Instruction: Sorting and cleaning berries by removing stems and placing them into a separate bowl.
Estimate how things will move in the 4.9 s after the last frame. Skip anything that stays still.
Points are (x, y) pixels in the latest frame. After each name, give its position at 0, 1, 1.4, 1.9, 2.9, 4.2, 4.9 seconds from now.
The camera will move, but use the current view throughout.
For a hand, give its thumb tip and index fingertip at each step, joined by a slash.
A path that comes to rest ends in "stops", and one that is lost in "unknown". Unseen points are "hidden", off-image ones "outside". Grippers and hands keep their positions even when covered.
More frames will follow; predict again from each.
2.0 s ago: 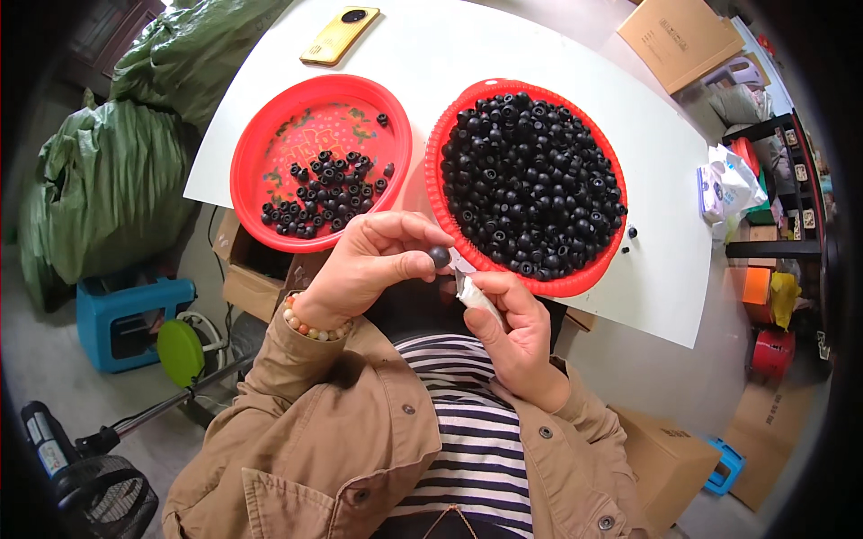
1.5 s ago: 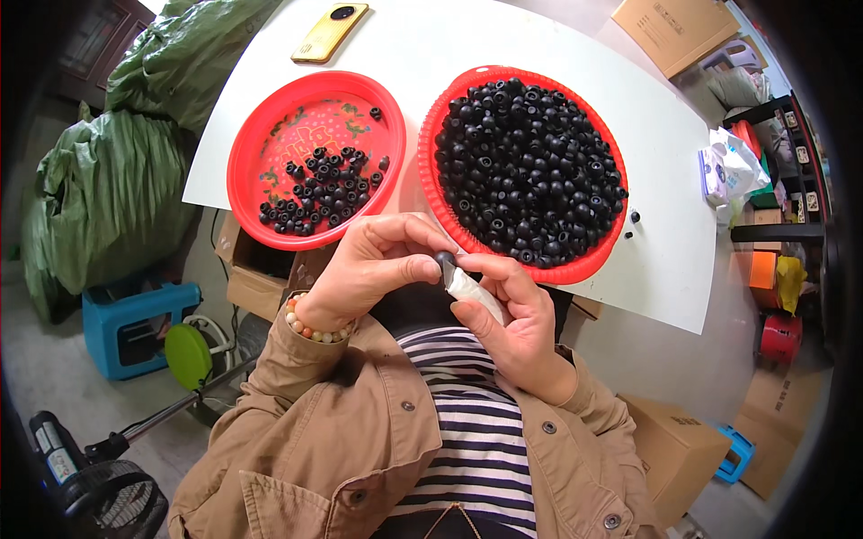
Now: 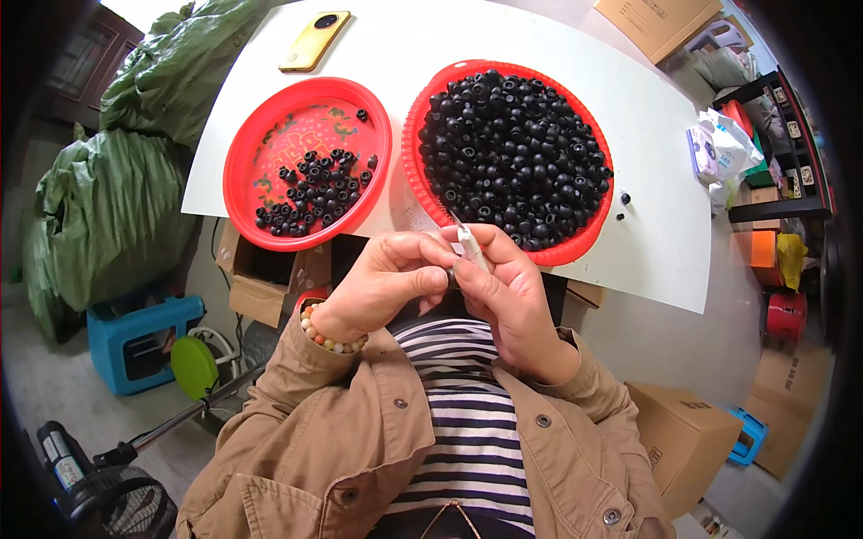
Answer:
small knife with white wrapped handle: (471, 247) (467, 293) (467, 292) (461, 291) (482, 268) (458, 269) (459, 258)
dark round berry: (450, 276) (437, 266) (442, 269) (437, 268) (452, 277) (435, 243) (438, 251)
left hand: (438, 275)/(451, 267) (413, 252)/(432, 257) (421, 254)/(440, 259) (421, 252)/(431, 260) (437, 257)/(450, 266) (416, 238)/(421, 239) (428, 247)/(430, 245)
right hand: (465, 260)/(450, 236) (471, 307)/(455, 265) (471, 305)/(457, 271) (466, 302)/(451, 272) (461, 282)/(462, 271) (468, 283)/(451, 244) (469, 275)/(452, 240)

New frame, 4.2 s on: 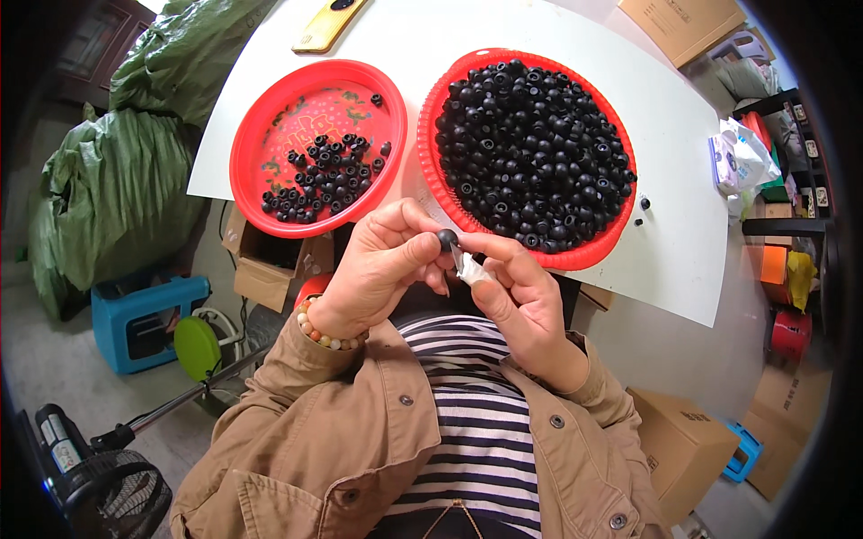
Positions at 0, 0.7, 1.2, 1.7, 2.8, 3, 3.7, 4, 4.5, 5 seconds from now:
small knife with white wrapped handle: (471, 269) (472, 258) (497, 246) (468, 266) (496, 265) (501, 265) (501, 262) (500, 261) (501, 269) (465, 272)
dark round berry: (448, 240) (451, 249) (453, 246) (446, 240) (452, 246) (454, 250) (448, 263) (448, 260) (454, 260) (430, 240)
left hand: (427, 233)/(434, 234) (440, 244)/(442, 242) (432, 238)/(440, 239) (425, 232)/(431, 233) (431, 237)/(437, 241) (437, 244)/(440, 246) (436, 259)/(436, 253) (434, 256)/(437, 256) (445, 260)/(441, 257) (409, 232)/(418, 236)
right hand: (480, 286)/(464, 243) (482, 277)/(466, 238) (493, 263)/(480, 231) (476, 283)/(464, 242) (469, 276)/(466, 249) (471, 272)/(470, 257) (468, 266)/(470, 271) (468, 262)/(469, 268) (479, 271)/(478, 268) (466, 290)/(464, 241)

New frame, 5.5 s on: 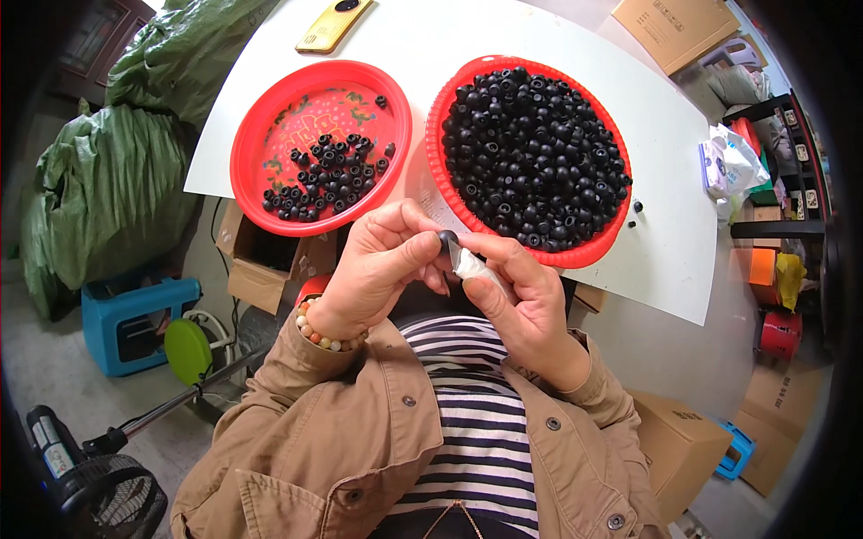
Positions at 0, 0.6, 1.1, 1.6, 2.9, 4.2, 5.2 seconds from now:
small knife with white wrapped handle: (471, 268) (476, 249) (490, 258) (431, 313) (436, 313) (440, 307) (521, 270)
dark round berry: (446, 241) (446, 238) (460, 276) (317, 149) hidden hidden hidden
left hand: (427, 233)/(433, 234) (425, 231)/(434, 234) (446, 269)/(452, 270) (316, 154)/(310, 156) (469, 201)/(472, 185) (497, 194)/(491, 185) (452, 272)/(460, 261)
right hand: (471, 284)/(463, 243) (490, 260)/(470, 244) (473, 272)/(466, 259) (421, 332)/(419, 321) (424, 330)/(421, 318) (427, 323)/(425, 308) (494, 277)/(488, 273)

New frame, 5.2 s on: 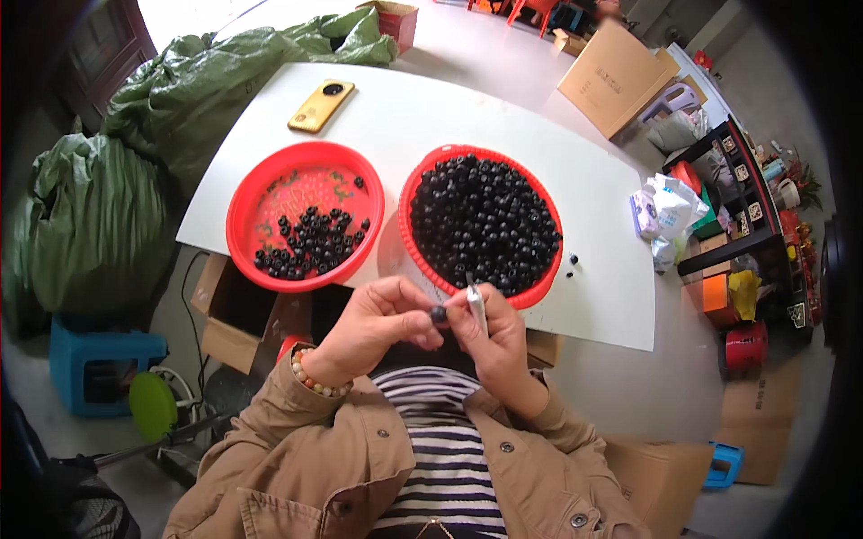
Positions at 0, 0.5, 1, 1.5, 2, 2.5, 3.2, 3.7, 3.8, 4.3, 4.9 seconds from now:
small knife with white wrapped handle: (476, 306) (464, 298) (438, 314) (438, 314) (438, 303) (448, 296) (454, 291) (451, 294) (450, 295) (437, 322) (435, 336)
dark round berry: (438, 314) (432, 302) (420, 291) (418, 293) (421, 297) (420, 293) (429, 316) (365, 240) (359, 234) hidden hidden
left hand: (423, 312)/(428, 305) (421, 304)/(430, 294) (407, 289)/(415, 282) (409, 295)/(413, 285) (414, 300)/(418, 289) (402, 284)/(421, 293) (418, 297)/(427, 308) (359, 231)/(355, 228) (355, 226)/(350, 223) (387, 224)/(384, 219) (426, 234)/(432, 219)
right hand: (456, 312)/(451, 311) (441, 312)/(443, 301) (443, 326)/(435, 296) (443, 327)/(432, 294) (447, 316)/(432, 293) (456, 307)/(440, 294) (443, 301)/(434, 297) (442, 306)/(433, 303) (441, 308)/(432, 305) (427, 338)/(418, 332) (423, 350)/(414, 344)

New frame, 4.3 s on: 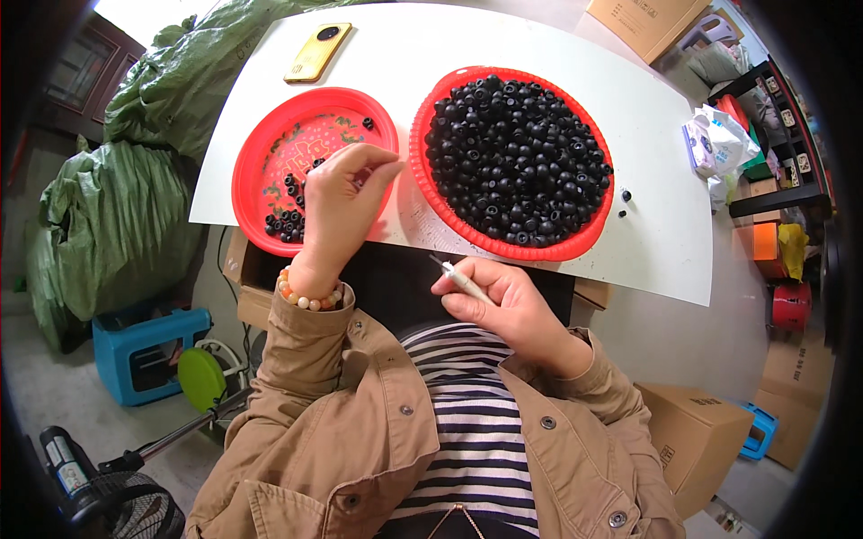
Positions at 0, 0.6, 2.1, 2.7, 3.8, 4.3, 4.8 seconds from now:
small knife with white wrapped handle: (462, 282) (463, 295) (476, 278) (477, 292) (482, 262) (479, 282) (476, 287)
left hand: (397, 167)/(393, 161) (447, 173)/(452, 154) (442, 273)/(440, 257) (445, 284)/(442, 271) (455, 282)/(449, 271) (451, 266)/(442, 275) (447, 271)/(441, 279)
right hand: (450, 302)/(441, 294) (449, 314)/(439, 305) (490, 291)/(469, 249) (483, 304)/(464, 272) (495, 276)/(475, 253) (491, 294)/(467, 257) (487, 298)/(464, 263)

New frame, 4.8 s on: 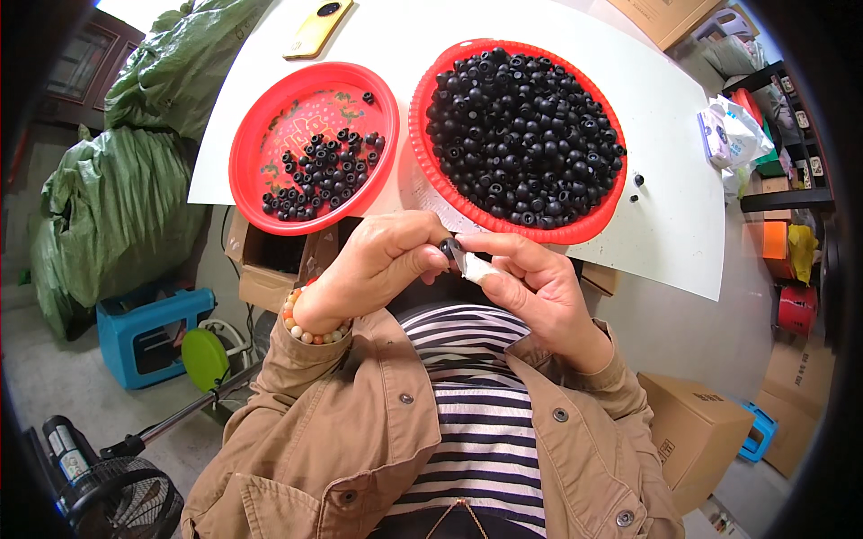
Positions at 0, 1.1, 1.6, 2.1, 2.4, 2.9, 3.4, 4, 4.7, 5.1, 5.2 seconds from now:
small knife with white wrapped handle: (476, 269) (484, 267) (480, 276) (476, 275) (481, 257) (495, 271) (514, 247) (486, 274) (474, 269) (477, 239) (479, 237)
dark round berry: (449, 248) (453, 250) (452, 259) (451, 272) (449, 261) (464, 280) (464, 260) (453, 247) stops
left hand: (446, 252)/(441, 261) (446, 248)/(449, 270) (444, 254)/(445, 281) (449, 266)/(445, 286) (436, 251)/(448, 281) (445, 269)/(478, 282) (455, 256)/(466, 281) (442, 242)/(456, 265) (441, 244)/(450, 261) stops
right hand: (488, 282)/(465, 244) (498, 279)/(470, 240) (495, 294)/(466, 252) (496, 287)/(463, 258) (499, 271)/(467, 242) (475, 294)/(470, 271) (491, 265)/(486, 259) (488, 288)/(467, 246) (478, 283)/(460, 243) (495, 254)/(474, 236) (492, 248)/(472, 235)

